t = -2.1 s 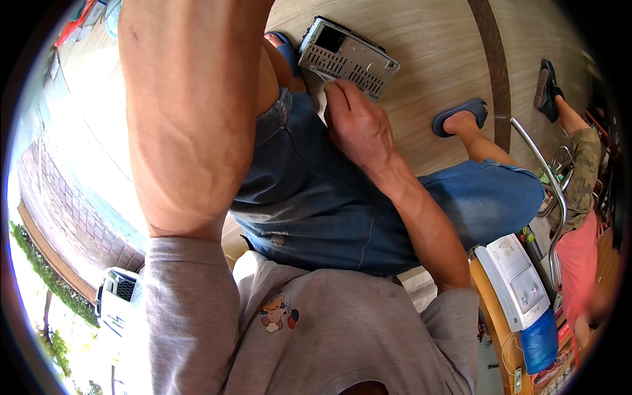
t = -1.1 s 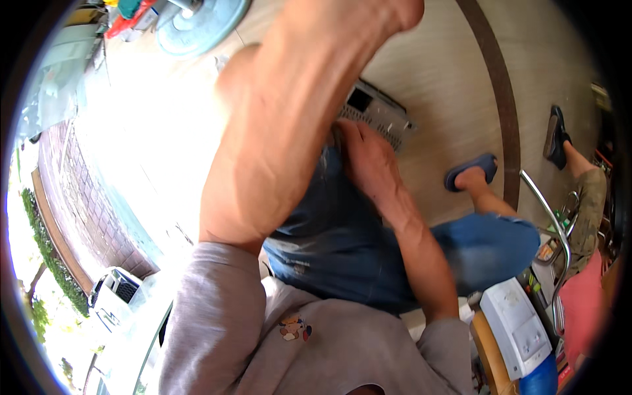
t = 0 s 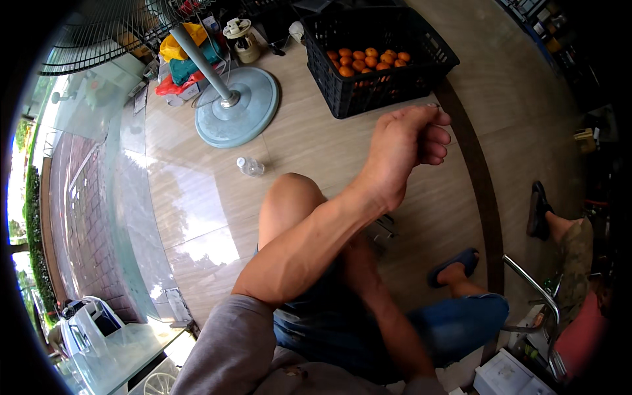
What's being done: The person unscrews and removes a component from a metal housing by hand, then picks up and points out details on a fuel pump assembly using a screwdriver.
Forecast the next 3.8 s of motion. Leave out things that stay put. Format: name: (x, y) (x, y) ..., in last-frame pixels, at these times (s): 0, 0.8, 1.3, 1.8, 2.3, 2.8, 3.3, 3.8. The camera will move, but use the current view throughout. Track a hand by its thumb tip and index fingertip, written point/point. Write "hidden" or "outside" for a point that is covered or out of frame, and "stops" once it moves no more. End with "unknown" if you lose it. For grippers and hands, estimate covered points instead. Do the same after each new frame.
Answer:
left hand: (430, 109)/(444, 124) (431, 108)/(447, 124) (435, 110)/(448, 128) (434, 109)/(450, 124) (433, 107)/(448, 123) (436, 110)/(451, 127) (425, 93)/(442, 109) (426, 90)/(442, 108)
right hand: (339, 243)/(337, 229) (341, 245)/(338, 236) (339, 247)/(334, 236) (337, 250)/(332, 240) (340, 253)/(337, 242) (345, 253)/(343, 243) (341, 248)/(341, 239) (336, 252)/(338, 243)

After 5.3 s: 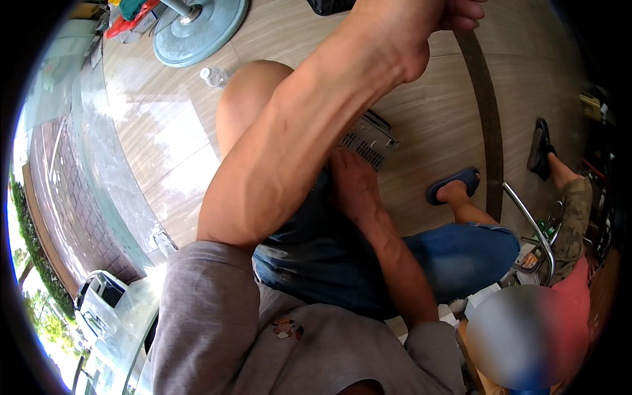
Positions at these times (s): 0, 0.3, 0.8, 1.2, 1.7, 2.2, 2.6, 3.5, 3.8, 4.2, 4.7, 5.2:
right hand: (329, 166)/(326, 149) (332, 161)/(329, 147) (332, 158)/(329, 148) (332, 158)/(328, 146) (332, 157)/(330, 151) (331, 157)/(327, 142) (322, 157)/(315, 141) (319, 156)/(316, 145) (327, 153)/(323, 142) (328, 153)/(324, 141) (326, 163)/(324, 156) (327, 157)/(324, 150)

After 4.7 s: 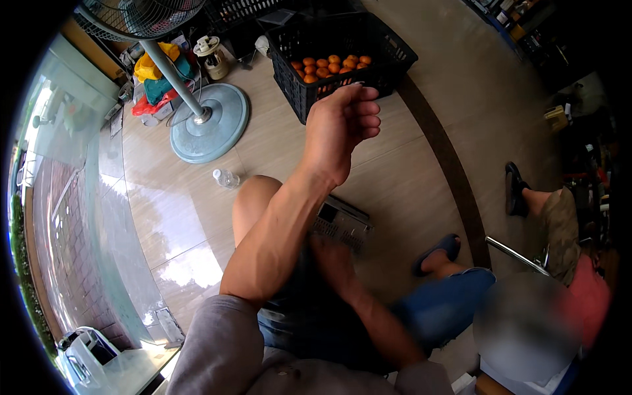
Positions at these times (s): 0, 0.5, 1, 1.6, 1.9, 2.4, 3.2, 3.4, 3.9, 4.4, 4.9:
metal car stereo unit: (341, 223) (341, 223) (341, 223) (341, 223) (341, 223) (335, 216) (310, 156) (302, 148) stops
yellow and black screwdriver: hidden hidden hidden hidden (371, 210) (363, 193) (351, 172) (348, 167) (370, 166) (468, 170) (440, 191)
left hand: (351, 86)/(373, 96) (350, 70)/(371, 82) (347, 67)/(365, 79) (342, 68)/(362, 80) (338, 63)/(358, 74) (336, 57)/(357, 70) (451, 121)/(459, 141) (454, 127)/(459, 146) (467, 149)/(464, 158) (444, 163)/(443, 173) (452, 168)/(437, 168)
right hand: (317, 250)/(315, 245) (317, 244)/(314, 239) (309, 248)/(309, 247) (313, 239)/(313, 237) (358, 215)/(362, 200) (338, 242)/(340, 203) (325, 156)/(332, 139) (320, 144)/(322, 143) (346, 143)/(355, 137) (461, 177)/(461, 148) (433, 191)/(436, 174)

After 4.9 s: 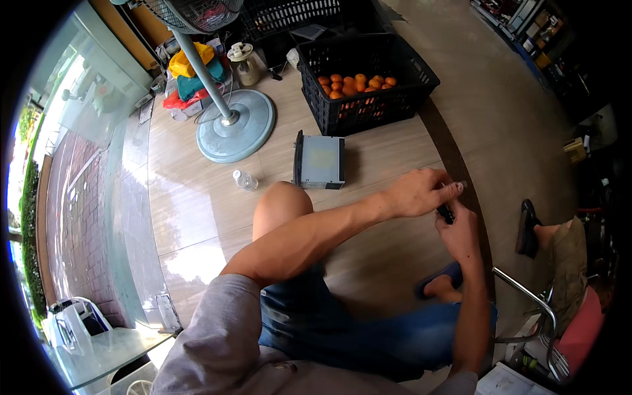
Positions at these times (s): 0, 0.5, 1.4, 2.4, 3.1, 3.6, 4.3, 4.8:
yellow and black screwdriver: (445, 212) (450, 199) (455, 172) (456, 177) (451, 178) (448, 183) stops
left hand: (457, 189)/(444, 189) (458, 190)/(442, 190) (446, 145)/(435, 152) (445, 150)/(440, 149) (446, 154)/(440, 157) (447, 155)/(440, 160) (448, 157)/(440, 164) (444, 170)/(437, 173)
right hand: (439, 212)/(443, 195) (446, 208)/(451, 197) (475, 198)/(469, 200) (482, 196)/(474, 211) (478, 197)/(471, 207) (477, 197)/(471, 204) (478, 196)/(471, 202) (480, 186)/(472, 194)

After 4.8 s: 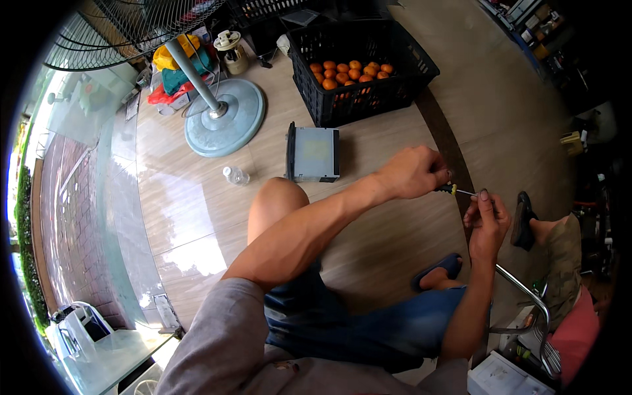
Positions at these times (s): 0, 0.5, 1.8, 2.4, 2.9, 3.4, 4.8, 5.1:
yellow and black screwdriver: (451, 189) (453, 169) (472, 206) (447, 193) (438, 186) hidden hidden hidden
black plastic crate of oranges: (357, 71) (357, 71) (363, 69) (376, 69) (374, 71) stops
white fuel pump assembly with float arm: (283, 44) (283, 44) (283, 44) (283, 44) (283, 44) (283, 44) (296, 56) (293, 65)
left hand: (447, 173)/(438, 174) (386, 153)/(370, 148) (344, 89)/(333, 98) (384, 91)/(368, 103) (352, 124)/(345, 119) (293, 92)/(282, 90) (298, 71)/(289, 67) (302, 85)/(291, 81)
right hand: (483, 191)/(473, 198) (501, 172)/(490, 173) (453, 193)/(449, 201) (430, 177)/(432, 183) (422, 175)/(425, 180) (439, 171)/(444, 169) (414, 153)/(417, 151) (412, 161)/(414, 159)

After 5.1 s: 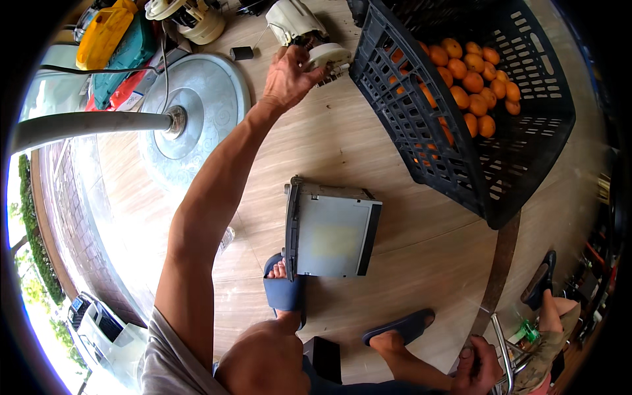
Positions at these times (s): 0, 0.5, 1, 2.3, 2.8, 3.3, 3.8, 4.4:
white fuel pump assembly with float arm: (308, 41) (328, 83) (368, 385) outside hidden hidden hidden outside
left hand: (327, 70)/(305, 57) (323, 59)/(312, 55) (321, 187)/(310, 144) unknown
right hand: (465, 349)/(471, 338) (457, 368)/(461, 358) outside outside unknown

